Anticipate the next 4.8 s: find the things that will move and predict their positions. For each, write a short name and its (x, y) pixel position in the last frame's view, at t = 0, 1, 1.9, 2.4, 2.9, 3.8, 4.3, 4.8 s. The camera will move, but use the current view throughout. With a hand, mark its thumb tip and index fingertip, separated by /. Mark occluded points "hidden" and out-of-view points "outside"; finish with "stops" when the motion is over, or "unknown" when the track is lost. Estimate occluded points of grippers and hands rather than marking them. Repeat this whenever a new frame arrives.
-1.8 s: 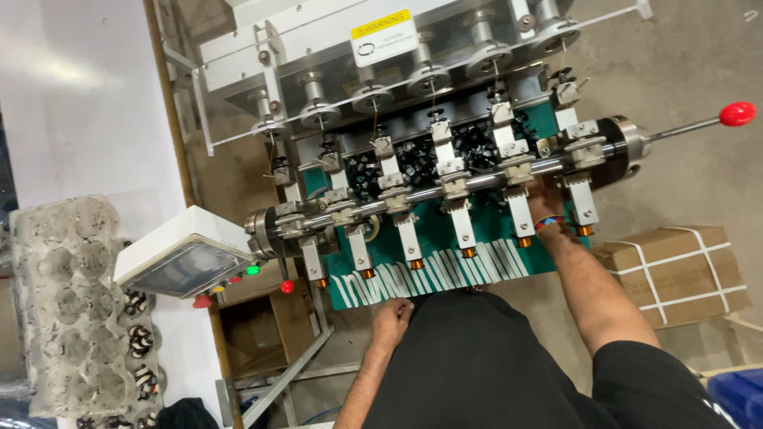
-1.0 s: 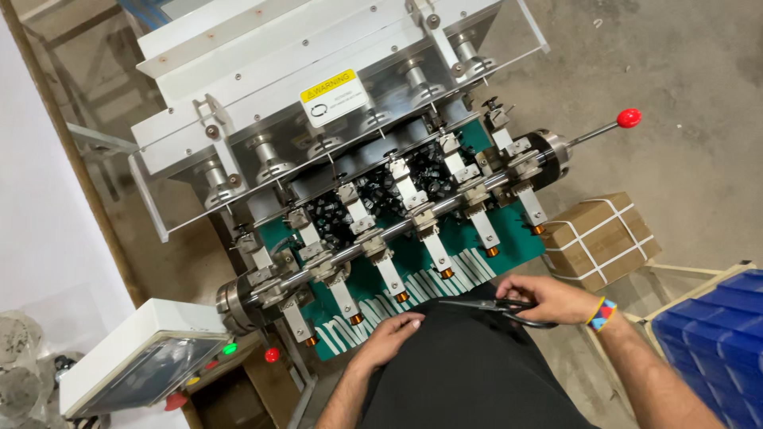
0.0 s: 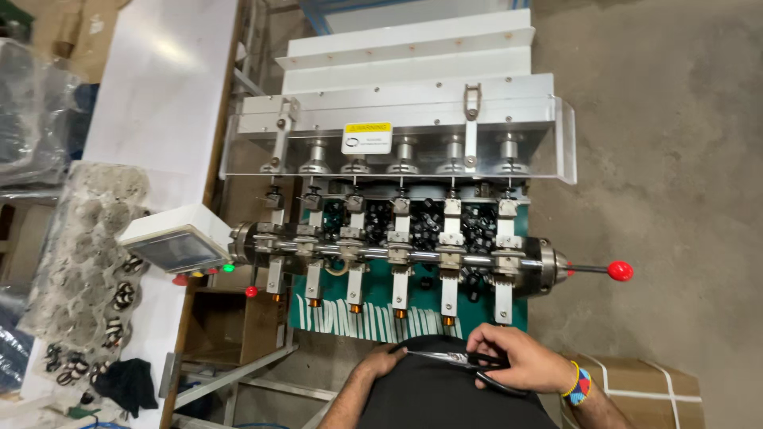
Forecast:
black-handled scissors: (470, 360) (427, 351) (553, 253) (556, 261) (619, 294) (482, 258) (523, 300) (425, 251)
left hand: (413, 344)/(400, 342) (393, 345)/(385, 350) (512, 224)/(497, 227) (506, 207)/(496, 206) (536, 229)/(530, 228) (445, 208)/(438, 209) (477, 219)/(471, 217) (399, 218)/(390, 220)
right hand: (482, 376)/(476, 354) (437, 371)/(441, 343) (558, 272)/(563, 233) (571, 272)/(565, 241) (634, 318)/(630, 281) (499, 276)/(497, 245) (539, 318)/(526, 282) (437, 269)/(441, 236)

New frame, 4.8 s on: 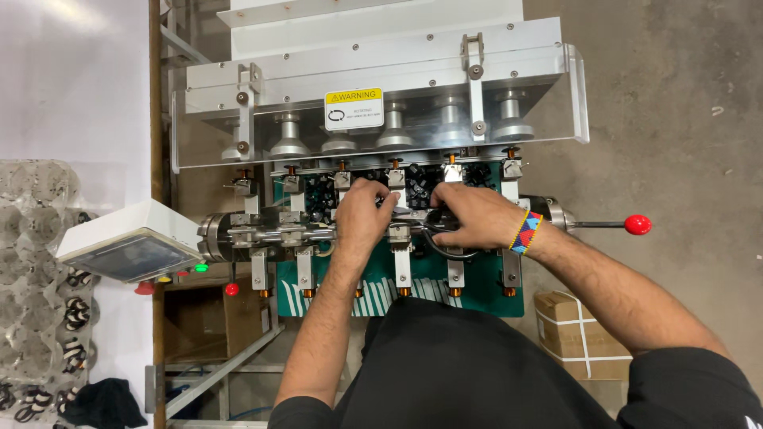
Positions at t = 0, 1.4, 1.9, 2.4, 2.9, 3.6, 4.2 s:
black-handled scissors: (427, 223) (366, 230) (362, 227) (416, 280) (453, 310) (532, 329) (483, 291)
left hand: (393, 190)/(383, 193) (346, 196)/(336, 198) (335, 188)/(329, 192) (340, 192)/(339, 194) (369, 186)/(364, 188) (522, 191)/(523, 184) (406, 190)/(404, 185)
right hand: (442, 240)/(442, 205) (377, 248)/(379, 211) (374, 241)/(378, 210) (432, 295)/(425, 265) (470, 330)/(465, 301) (550, 351)/(540, 317) (494, 328)/(487, 273)

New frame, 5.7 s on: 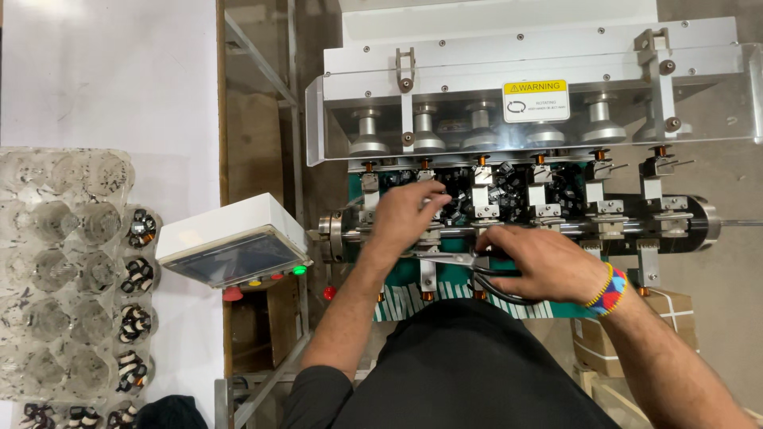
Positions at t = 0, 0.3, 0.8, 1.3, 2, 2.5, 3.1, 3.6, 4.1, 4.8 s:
black-handled scissors: (475, 262) (407, 220) (433, 255) (540, 331) hidden hidden hidden hidden hidden hidden
copper coil on black bobbin: (644, 291) (644, 291) (644, 291) (644, 291) (644, 291) (644, 291) (640, 290) (522, 362) (500, 347) (559, 333)
left hand: (437, 190)/(429, 186) (362, 185)/(351, 186) (362, 181)/(356, 182) (388, 192)/(386, 192) (550, 248)/(540, 238) (623, 286)/(619, 284) (584, 315)/(577, 313) (504, 365)/(516, 343) (483, 342)/(490, 322) (529, 335)/(534, 311)
right hand: (493, 282)/(481, 244) (420, 246)/(420, 204) (452, 276)/(444, 244) (540, 343)/(542, 323) (579, 244)/(583, 231) (590, 329)/(587, 319) (613, 272)/(598, 283) (509, 330)/(515, 359) (505, 356)/(498, 361) (559, 364)/(550, 365)

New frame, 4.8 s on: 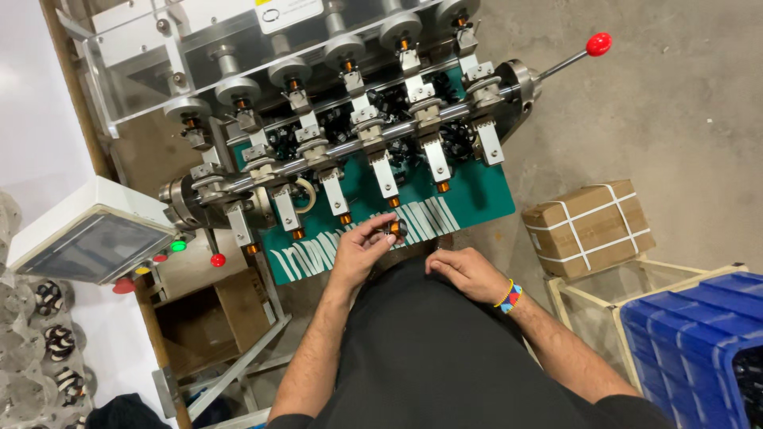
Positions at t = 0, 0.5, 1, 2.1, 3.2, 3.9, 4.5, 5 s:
copper coil on black bobbin: (395, 226) (435, 216) (404, 234) (354, 259) (402, 247) (479, 196) (474, 195) (469, 193)
copper coil on black bobbin: (442, 186) (442, 186) (442, 186) (442, 186) (442, 186) (439, 187) (437, 187) (398, 258)
white tape strip: (448, 213) (448, 213) (448, 213) (372, 264) (405, 246) hidden hidden hidden
left hand: (394, 242)/(398, 219) (430, 229)/(426, 209) (407, 245)/(396, 227) (364, 267)/(363, 247) (401, 263)/(396, 221) (442, 186)/(449, 160) (420, 211)/(426, 216) (383, 271)/(388, 245)
right hand: (434, 262)/(432, 267) (444, 252)/(445, 255) (439, 202)/(440, 192) (380, 277)/(384, 269) (411, 242)/(412, 238) (475, 199)/(473, 196) (449, 186)/(433, 193) (401, 242)/(414, 265)

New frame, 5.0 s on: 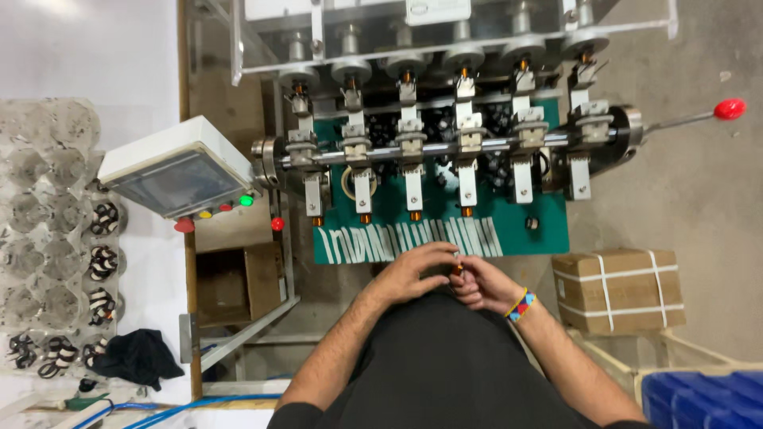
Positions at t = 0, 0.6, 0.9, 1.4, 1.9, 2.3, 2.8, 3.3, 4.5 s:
copper coil on black bobbin: (457, 268) (442, 249) (458, 250) (448, 240) (443, 247) (451, 251) (436, 256) (461, 259) (523, 222)
white tape strip: (494, 236) (494, 236) (494, 236) (494, 236) (494, 236) (459, 280) (443, 263) (467, 256) hidden
left hand: (445, 277)/(458, 252) (436, 256)/(445, 238) (454, 263)/(459, 243) (453, 253)/(445, 232) (445, 259)/(439, 234) (446, 264)/(454, 238) (428, 260)/(438, 247) (459, 275)/(464, 242) (431, 216)/(429, 214)
right hand: (460, 254)/(468, 279) (456, 274)/(451, 281) (472, 253)/(472, 256) (470, 266)/(469, 256) (487, 231)/(486, 228) (455, 250)/(457, 235) (457, 273)/(457, 270) (476, 255)/(469, 249) (513, 234)/(516, 221)

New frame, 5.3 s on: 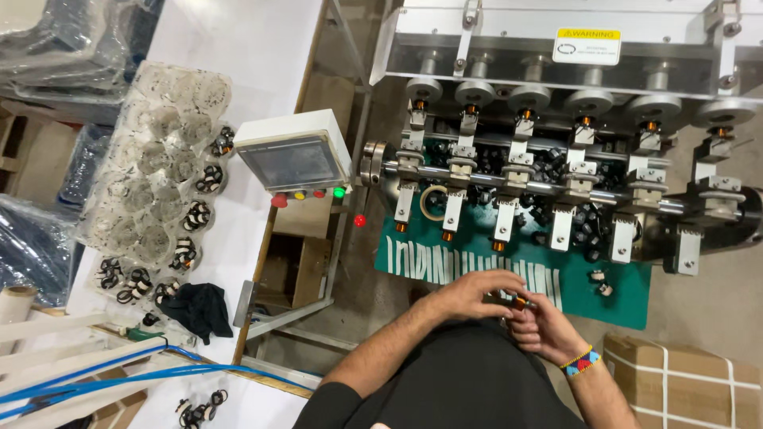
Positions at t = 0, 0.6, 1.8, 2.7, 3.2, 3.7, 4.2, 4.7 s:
copper coil on black bobbin: (520, 303) (534, 283) (514, 283) (532, 285) (536, 272) (562, 289) (548, 281) (525, 286)
white tape strip: (557, 288) (557, 288) (557, 293) (548, 337) (565, 333) (594, 319) (561, 335) (527, 286)
left hand: (511, 312)/(526, 287) (523, 291)/(532, 276) (505, 295)/(503, 272) (523, 299)/(531, 277) (530, 285)/(528, 260) (552, 302)/(548, 279) (540, 294)/(535, 270) (513, 300)/(524, 272)
right hand: (527, 288)/(528, 317) (544, 309)/(535, 315) (553, 272)/(553, 271) (544, 303)/(563, 309) (558, 321)/(576, 324) (574, 317)/(596, 319) (550, 333)/(570, 322) (527, 295)/(531, 279)

